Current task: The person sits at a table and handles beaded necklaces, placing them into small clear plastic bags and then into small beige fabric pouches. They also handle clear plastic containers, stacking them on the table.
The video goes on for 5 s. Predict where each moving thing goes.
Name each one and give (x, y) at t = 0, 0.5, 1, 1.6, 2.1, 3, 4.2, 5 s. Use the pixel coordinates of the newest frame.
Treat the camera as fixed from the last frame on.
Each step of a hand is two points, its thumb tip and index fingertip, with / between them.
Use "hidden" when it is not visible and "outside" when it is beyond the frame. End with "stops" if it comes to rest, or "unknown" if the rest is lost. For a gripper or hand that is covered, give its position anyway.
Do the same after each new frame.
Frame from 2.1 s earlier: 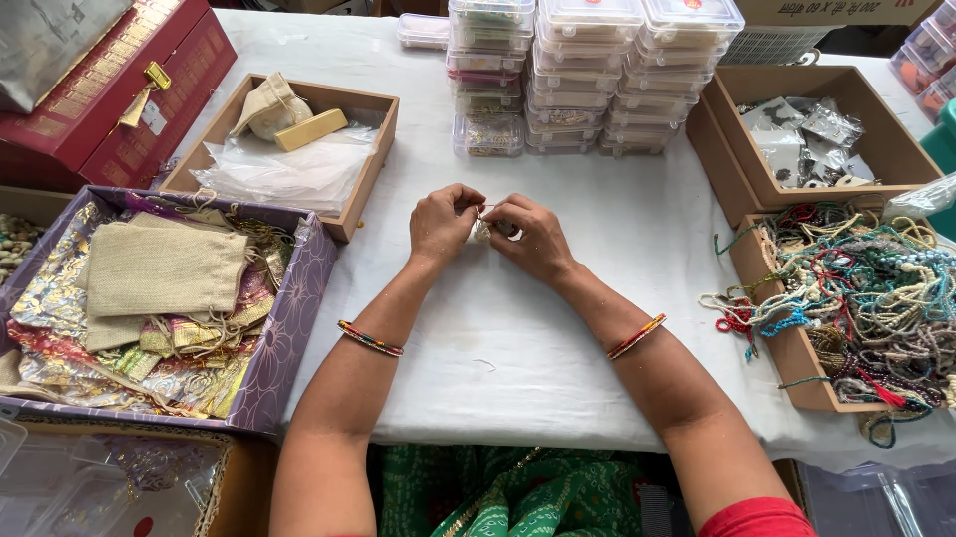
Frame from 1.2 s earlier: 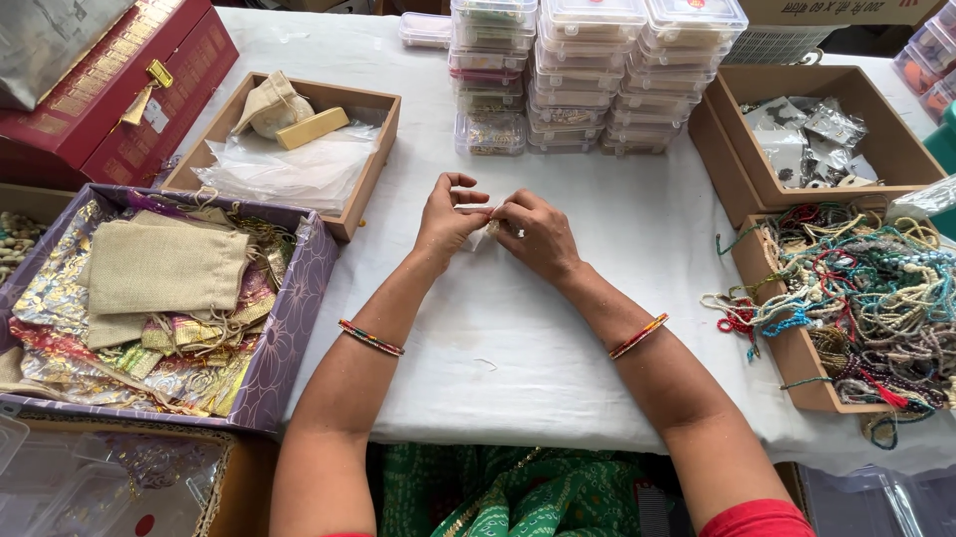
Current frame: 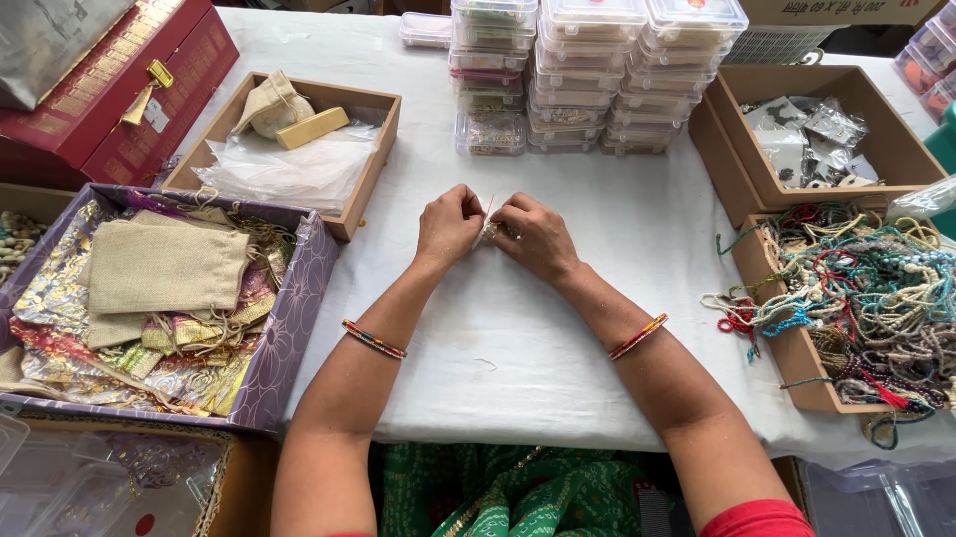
small pale beaded necklace: (494, 230) (493, 227) (490, 227) (494, 209) (495, 209) (496, 209) (497, 214) (494, 220)
small clear zip bag: (485, 221) (490, 196) (487, 197) (486, 205) (501, 195) (486, 203) (492, 211) (503, 196)
left hand: (477, 216)/(475, 213) (468, 203)/(477, 205) (471, 204)/(482, 187) (488, 220)/(490, 197) (490, 221)/(484, 210) (487, 214)/(497, 194) (485, 198)/(483, 194) (492, 187)/(490, 195)
right hand: (495, 231)/(497, 222) (496, 227)/(496, 218) (492, 226)/(489, 216) (500, 206)/(502, 196) (493, 220)/(493, 211) (496, 214)/(499, 199) (498, 212)/(508, 187) (506, 199)/(503, 200)

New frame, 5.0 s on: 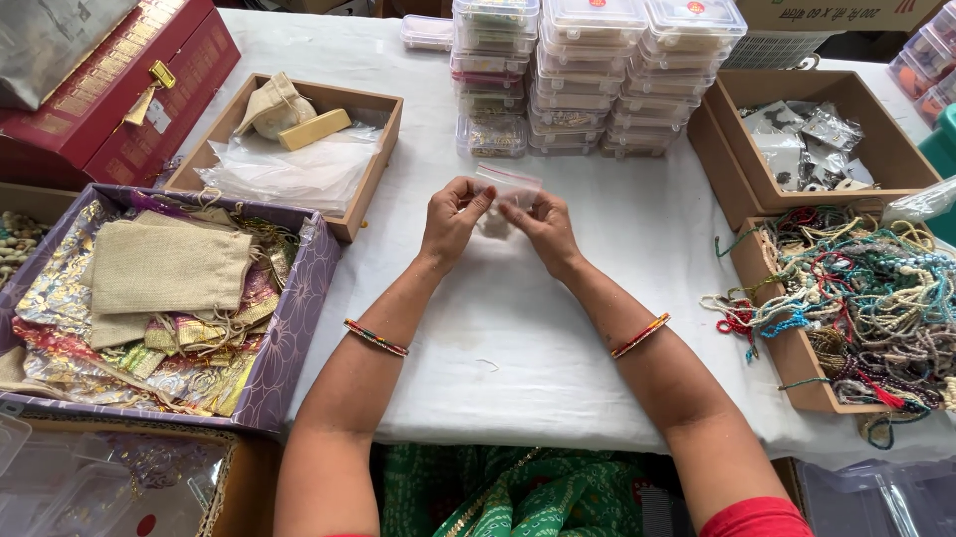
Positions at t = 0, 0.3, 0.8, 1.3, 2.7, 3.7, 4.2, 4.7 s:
small pale beaded necklace: (494, 222) (503, 219) (511, 225) (509, 237) (498, 221) (509, 224) (508, 223) (522, 203)
small clear zip bag: (503, 198) (506, 206) (515, 204) (510, 217) (496, 213) (510, 220) (509, 218) (523, 191)
beige fabric drawstring pouch: (170, 267) (170, 267) (170, 267) (170, 267) (170, 267) (153, 265) (172, 138) (465, 187)
left hand: (493, 190)/(491, 198) (488, 183)/(488, 180) (502, 212)/(497, 194) (504, 223)/(507, 214) (484, 192)/(486, 199) (257, 266)/(199, 237) (182, 124)/(162, 148) (500, 212)/(498, 209)
right hand: (507, 201)/(504, 203) (503, 206)/(511, 206) (513, 199)/(520, 202) (514, 198)/(522, 198) (504, 199)/(500, 197) (513, 200)/(515, 203) (512, 202)/(515, 205) (538, 182)/(540, 187)

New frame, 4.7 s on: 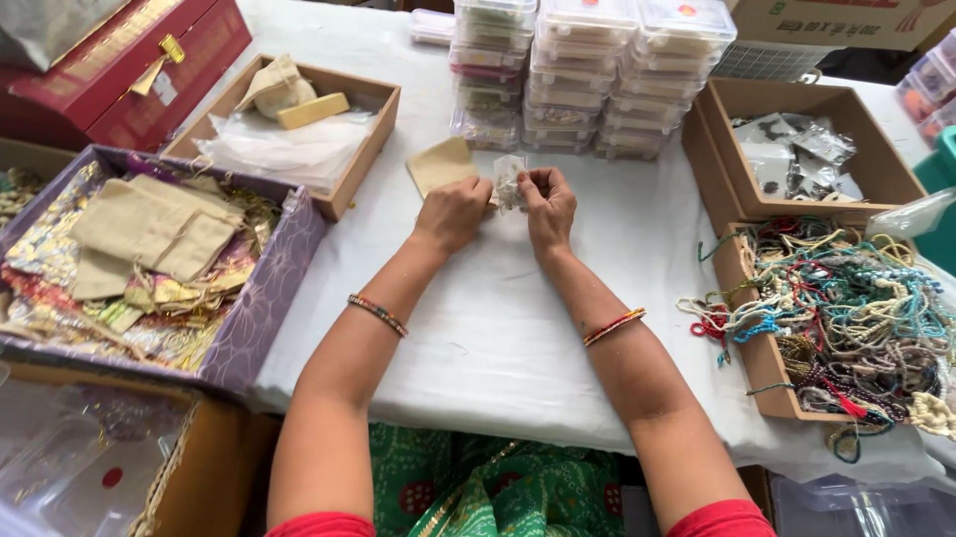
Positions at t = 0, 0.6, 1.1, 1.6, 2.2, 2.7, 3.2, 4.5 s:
small clear zip bag: (508, 182) (500, 226) (505, 215) hidden hidden hidden hidden hidden
beige fabric drawstring pouch: (447, 172) (451, 177) (460, 175) (477, 186) (485, 192) (490, 183) (506, 200) (490, 204)
left hand: (485, 201)/(482, 197) (470, 191)/(478, 184) (486, 211)/(502, 189) (487, 214)/(504, 203) (468, 185)/(486, 174) (497, 208)/(478, 140) (495, 188)/(493, 182) (457, 221)/(457, 212)
right hand: (523, 174)/(524, 179) (490, 208)/(496, 206) (512, 200)/(512, 199) (497, 219)/(512, 182) (491, 209)/(495, 175) (531, 155)/(533, 155) (518, 183)/(521, 175) (541, 215)/(538, 209)

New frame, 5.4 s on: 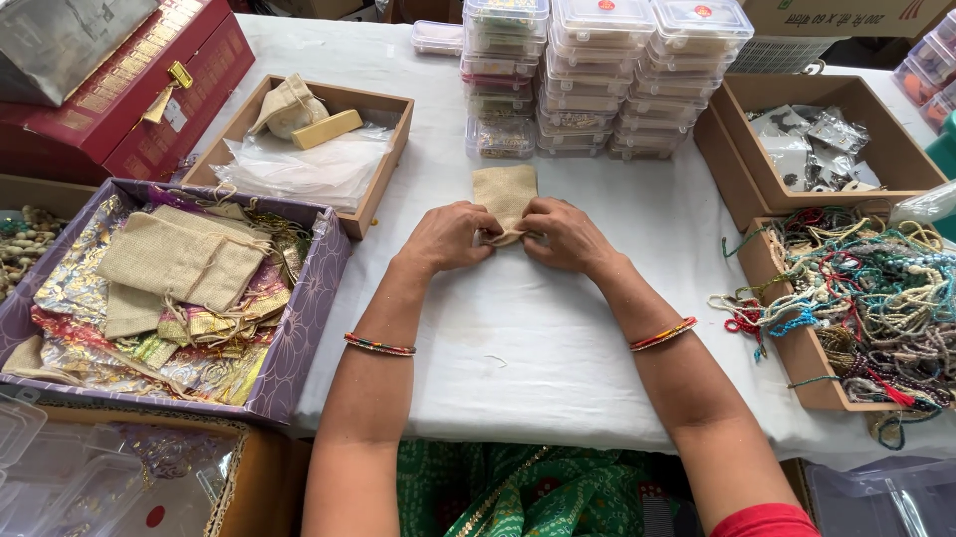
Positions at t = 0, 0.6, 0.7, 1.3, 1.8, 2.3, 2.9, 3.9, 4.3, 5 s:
beige fabric drawstring pouch: (505, 203) (509, 212) (511, 212) (514, 215) (518, 230) (519, 237) (519, 222) (522, 201) (502, 194) (505, 205)
left hand: (489, 247)/(497, 236) (494, 230)/(496, 225) (500, 241)/(496, 230) (499, 230)/(494, 223) (516, 216)/(502, 213) (511, 223)/(497, 215) (515, 237)/(498, 220) (515, 206)/(491, 174) (498, 189)/(504, 183) (483, 177)/(488, 191)
right hand: (526, 246)/(518, 232) (522, 233)/(526, 224) (521, 249)/(528, 232) (527, 232)/(527, 222) (519, 219)/(524, 220) (520, 228)/(531, 223) (524, 227)/(520, 207) (512, 222)/(524, 197) (514, 223)/(519, 210) (534, 195)/(528, 207)

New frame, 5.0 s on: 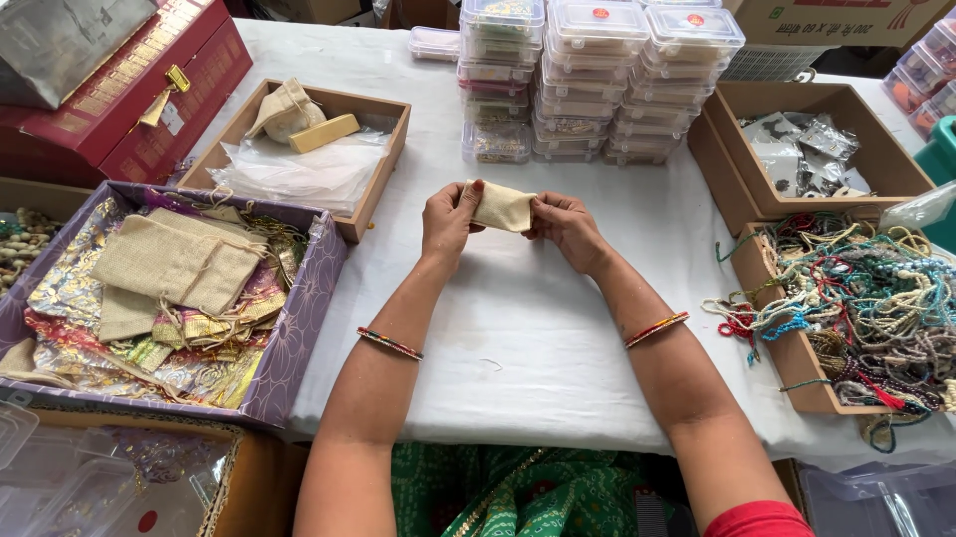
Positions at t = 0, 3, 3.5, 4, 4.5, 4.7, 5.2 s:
beige fabric drawstring pouch: (503, 207) (523, 215) (598, 158) (523, 215) (525, 228) (519, 233) (519, 234)
clear plastic hinged container: hidden hidden (519, 205) (520, 209) (522, 221) stops
right hand: (533, 198)/(527, 210) (521, 213)/(513, 211) (597, 160)/(616, 151) (522, 229)/(537, 195) (527, 217)/(532, 208) (518, 224)/(531, 210) (527, 231)/(560, 161)

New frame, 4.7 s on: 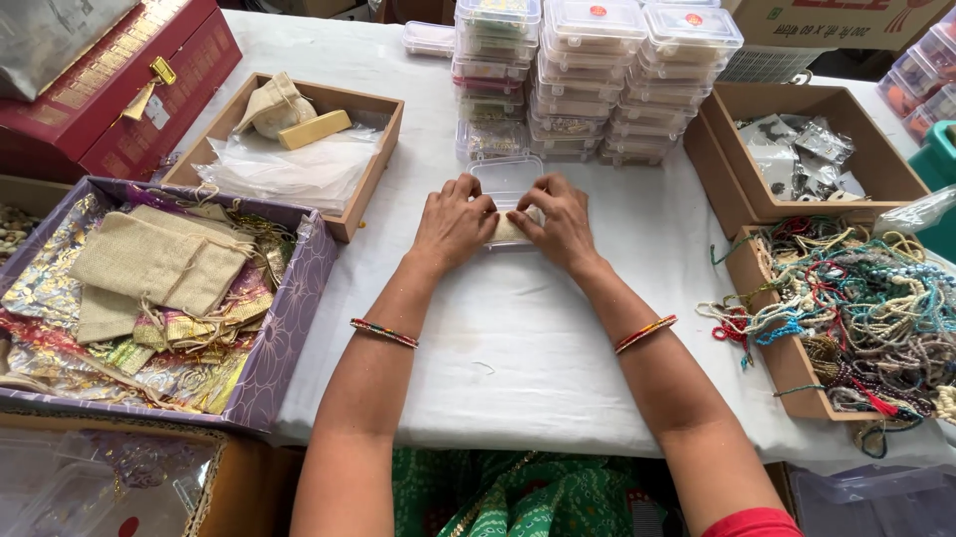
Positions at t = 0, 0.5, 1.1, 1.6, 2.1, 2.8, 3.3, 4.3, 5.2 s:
clear plastic hinged container: (511, 218) (511, 218) (515, 214) (508, 206) (507, 207) (493, 124) (485, 126) stops
left hand: (496, 217)/(487, 206) (500, 230)/(476, 159) (494, 239)/(490, 206) (496, 214)/(493, 186) (494, 210)/(498, 180) (459, 174)/(440, 133) (470, 184)/(461, 157) (461, 184)/(449, 159) (462, 185)/(450, 160)
right hand: (510, 217)/(523, 204) (519, 225)/(552, 155) (530, 260)/(528, 209) (522, 216)/(526, 178) (523, 213)/(519, 186) (515, 136)/(490, 111) (467, 158)/(480, 121) (462, 149)/(467, 125) (465, 143)/(468, 124)

